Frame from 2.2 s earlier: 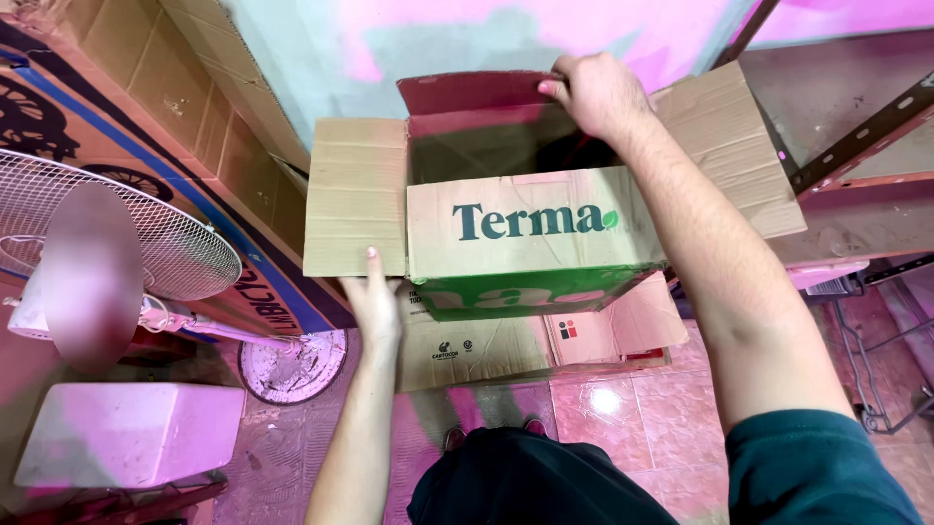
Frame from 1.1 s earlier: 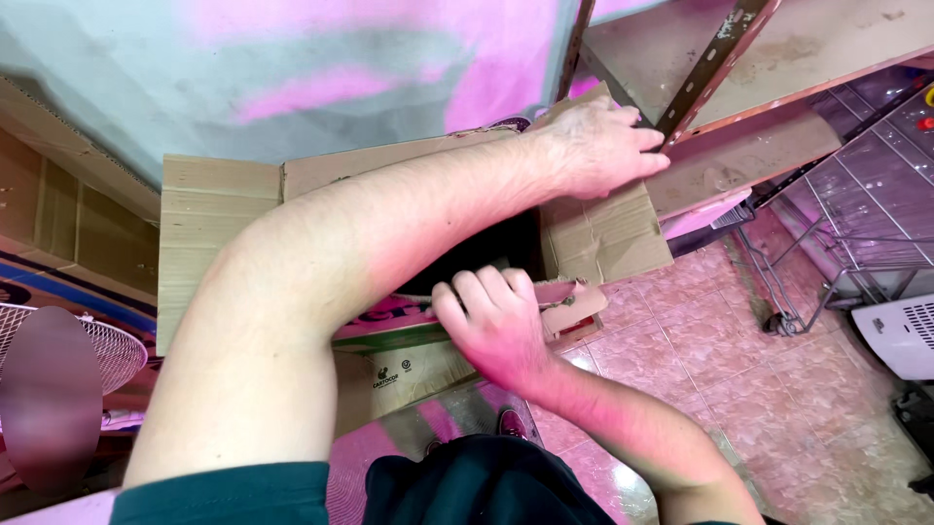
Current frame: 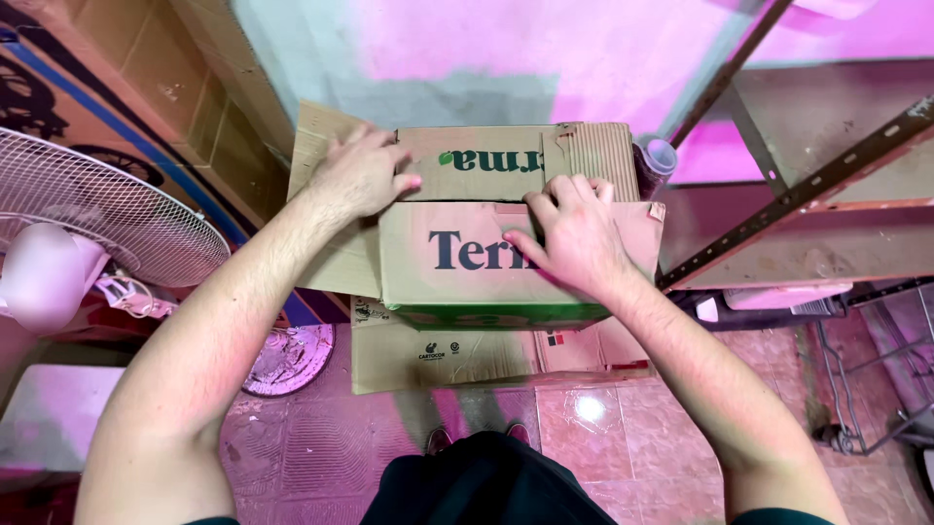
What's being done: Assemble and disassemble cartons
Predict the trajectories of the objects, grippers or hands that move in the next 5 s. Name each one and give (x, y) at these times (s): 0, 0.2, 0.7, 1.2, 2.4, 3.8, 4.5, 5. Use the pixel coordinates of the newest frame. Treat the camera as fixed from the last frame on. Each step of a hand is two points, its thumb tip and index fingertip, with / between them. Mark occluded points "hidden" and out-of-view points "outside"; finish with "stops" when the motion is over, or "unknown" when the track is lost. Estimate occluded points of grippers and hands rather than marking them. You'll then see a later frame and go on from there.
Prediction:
green Terma carton: (511, 219) (508, 215) (505, 220) (506, 220) (508, 242) (818, 413) (790, 347) (774, 300)
left hand: (420, 182)/(407, 162) (343, 183)/(293, 130) (350, 162)/(346, 94) (403, 185)/(423, 135) (428, 234)/(401, 188) (901, 443)/(845, 342) (843, 328)/(793, 290) (853, 308)/(792, 271)
right hand: (511, 231)/(531, 199) (494, 222)/(499, 186) (451, 134)/(451, 125) (469, 78)/(470, 92) (586, 237)/(635, 194) outside outside outside

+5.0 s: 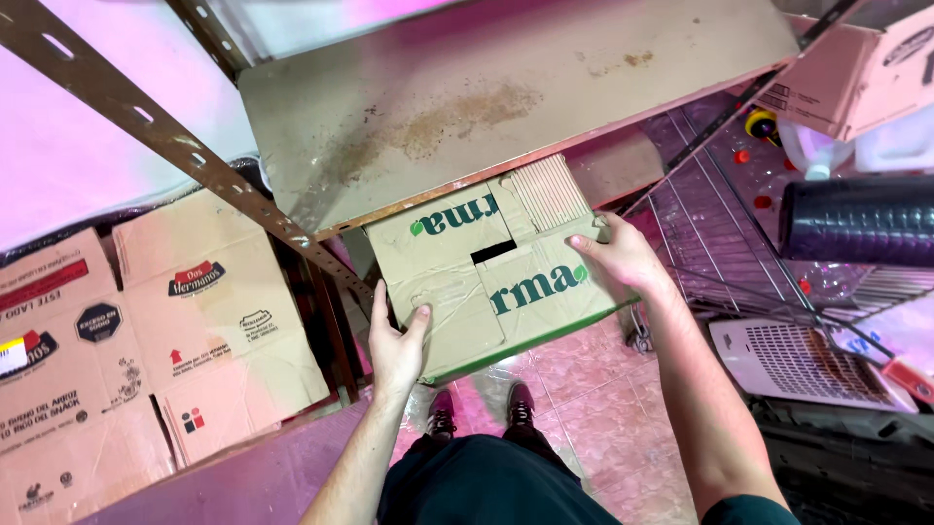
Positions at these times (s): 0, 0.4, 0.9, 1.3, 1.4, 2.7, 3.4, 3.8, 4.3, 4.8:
green Terma carton: (493, 262) (474, 236) (452, 230) (438, 236) (435, 237) (442, 203) stops
left hand: (427, 311)/(380, 281) (429, 291)/(381, 275) (488, 274)/(440, 284) (456, 269)/(433, 247) (438, 272)/(420, 246) (325, 373)/(325, 364) (166, 494)/(169, 481) (131, 469)/(101, 447) (127, 506)/(134, 417) (93, 477)/(118, 453)
right hand: (565, 238)/(590, 218) (550, 220)/(569, 195) (516, 222)/(531, 190) (516, 256)/(510, 210) (516, 246)/(505, 204) (366, 354)/(358, 349) (220, 447)/(211, 446) (180, 453)/(164, 407) (232, 458)/(181, 395) (219, 443)/(206, 403)

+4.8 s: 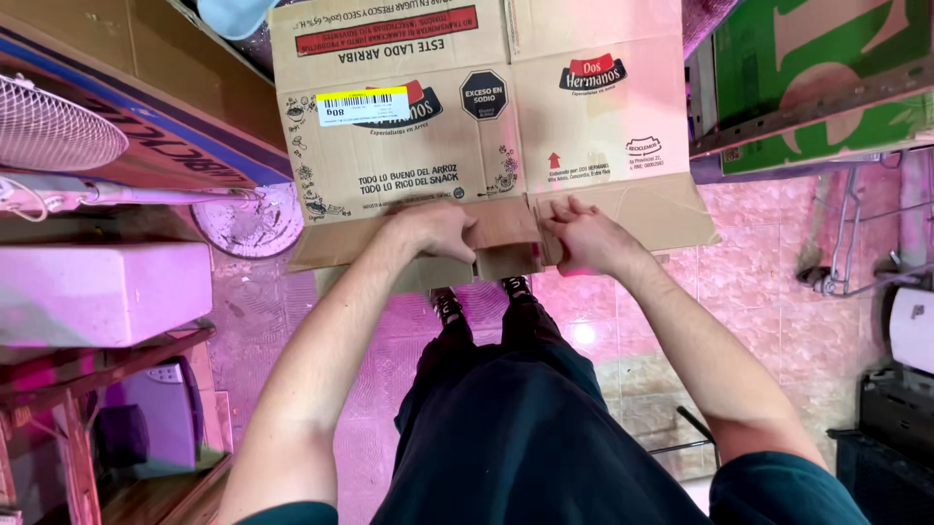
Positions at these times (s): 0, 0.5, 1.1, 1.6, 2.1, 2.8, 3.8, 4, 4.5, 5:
brown Dos Hermanos carton: (489, 131) (485, 125) (488, 125) (484, 122) (493, 130) (511, 111) (524, 109) (518, 99) (508, 125) (511, 127)
left hand: (468, 263)/(465, 245) (442, 198)/(441, 124) (440, 220)/(443, 152) (438, 221)/(434, 146) (439, 221)/(433, 148) (432, 81)/(395, 71) outside (519, 42)/outside (449, 241)/(419, 166) (432, 239)/(397, 178)
right hand: (566, 268)/(542, 222) (548, 190)/(550, 183) (538, 212)/(531, 129) (546, 205)/(524, 126) (534, 124)/(556, 123) (577, 229)/(589, 138) (470, 242)/(495, 228) (473, 227)/(494, 208) (593, 43)/outside (595, 8)/outside

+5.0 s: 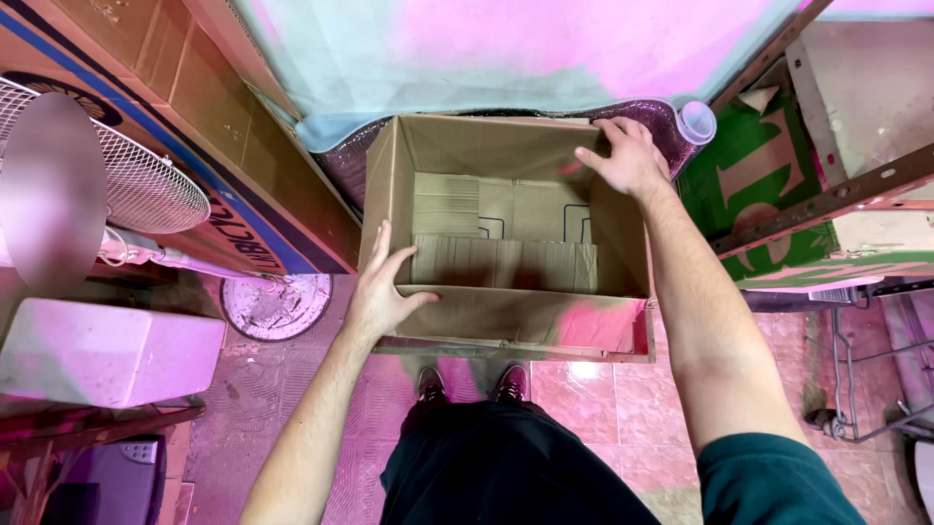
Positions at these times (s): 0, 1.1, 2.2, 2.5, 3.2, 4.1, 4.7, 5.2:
brown Dos Hermanos carton: (511, 226) (523, 218) (509, 213) (512, 212) (515, 215) (530, 217) (534, 207) (533, 199)
left hand: (437, 302)/(416, 249) (401, 290)/(387, 248) (411, 257)/(400, 227) (409, 253)/(398, 234) (419, 275)/(393, 249) (506, 322)/(510, 306) (465, 174)/(400, 148) (462, 193)/(404, 159)
right hand: (576, 149)/(594, 122) (620, 126)/(608, 123) (587, 157)/(609, 120) (585, 159)/(609, 119) (584, 163)/(608, 119) (584, 164)/(610, 122) (579, 171)/(609, 125) (649, 48)/(669, 54)

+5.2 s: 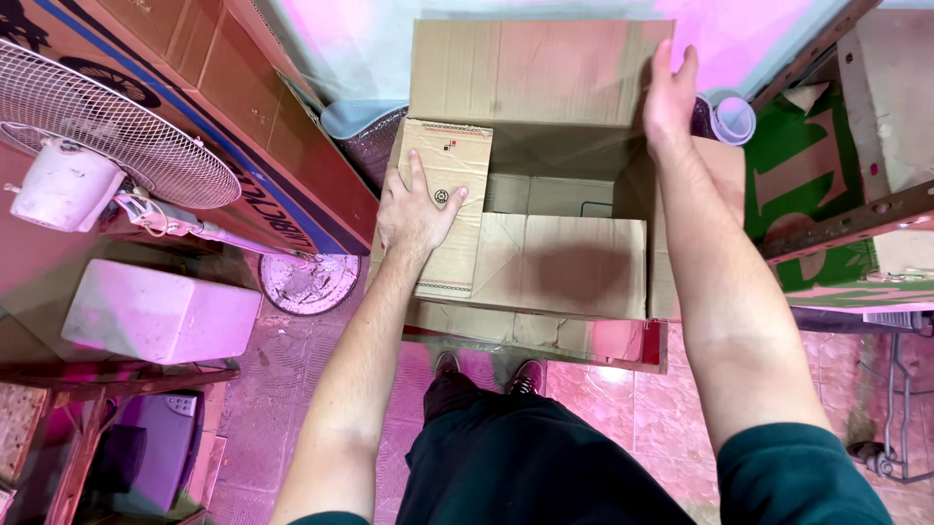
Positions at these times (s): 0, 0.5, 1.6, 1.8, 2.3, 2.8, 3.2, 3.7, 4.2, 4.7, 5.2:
brown Dos Hermanos carton: (537, 197) (538, 200) (565, 230) (551, 233) (527, 241) (520, 234) (520, 226) (515, 212) (519, 213) (509, 230) (526, 139)
left hand: (464, 187)/(410, 151) (476, 192)/(442, 157) (717, 315)/(757, 282) (720, 301)/(758, 258) (679, 249)/(693, 270) (606, 208)/(631, 245) (555, 234)/(574, 235) (517, 253)/(526, 200) (453, 183)/(412, 152) (434, 193)/(412, 189) (410, 200)/(369, 143)
right hand: (668, 41)/(695, 46) (639, 87)/(669, 87) (508, 249)/(553, 236) (506, 261)/(565, 224) (517, 260)/(570, 252) (553, 271)/(557, 290) (546, 228)/(565, 227) (517, 224)/(555, 165) (582, 187)/(628, 145) (594, 196)/(624, 164) (651, 219)/(717, 172)

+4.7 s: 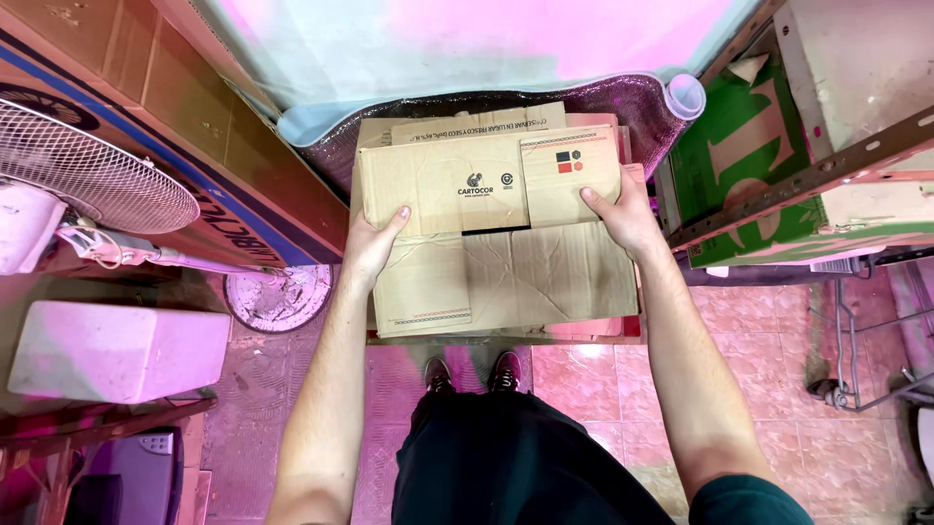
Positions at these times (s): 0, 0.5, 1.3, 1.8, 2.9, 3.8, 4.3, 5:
brown Dos Hermanos carton: (496, 230) (512, 143) (507, 150) (510, 151) (516, 187) (513, 212) (510, 209) (498, 189)
left hand: (419, 202)/(393, 198) (400, 214)/(350, 158) (485, 159)/(487, 127) (465, 156)/(436, 118) (398, 233)/(339, 172) (434, 291)/(455, 275) (474, 331)/(472, 260) (374, 287)/(369, 224)
right hand: (576, 189)/(599, 155) (641, 210)/(696, 159) (516, 156)/(525, 116) (529, 165)/(564, 123) (666, 227)/(684, 198) (543, 185)/(559, 142) (530, 141)/(527, 128) (567, 48)/(578, 55)

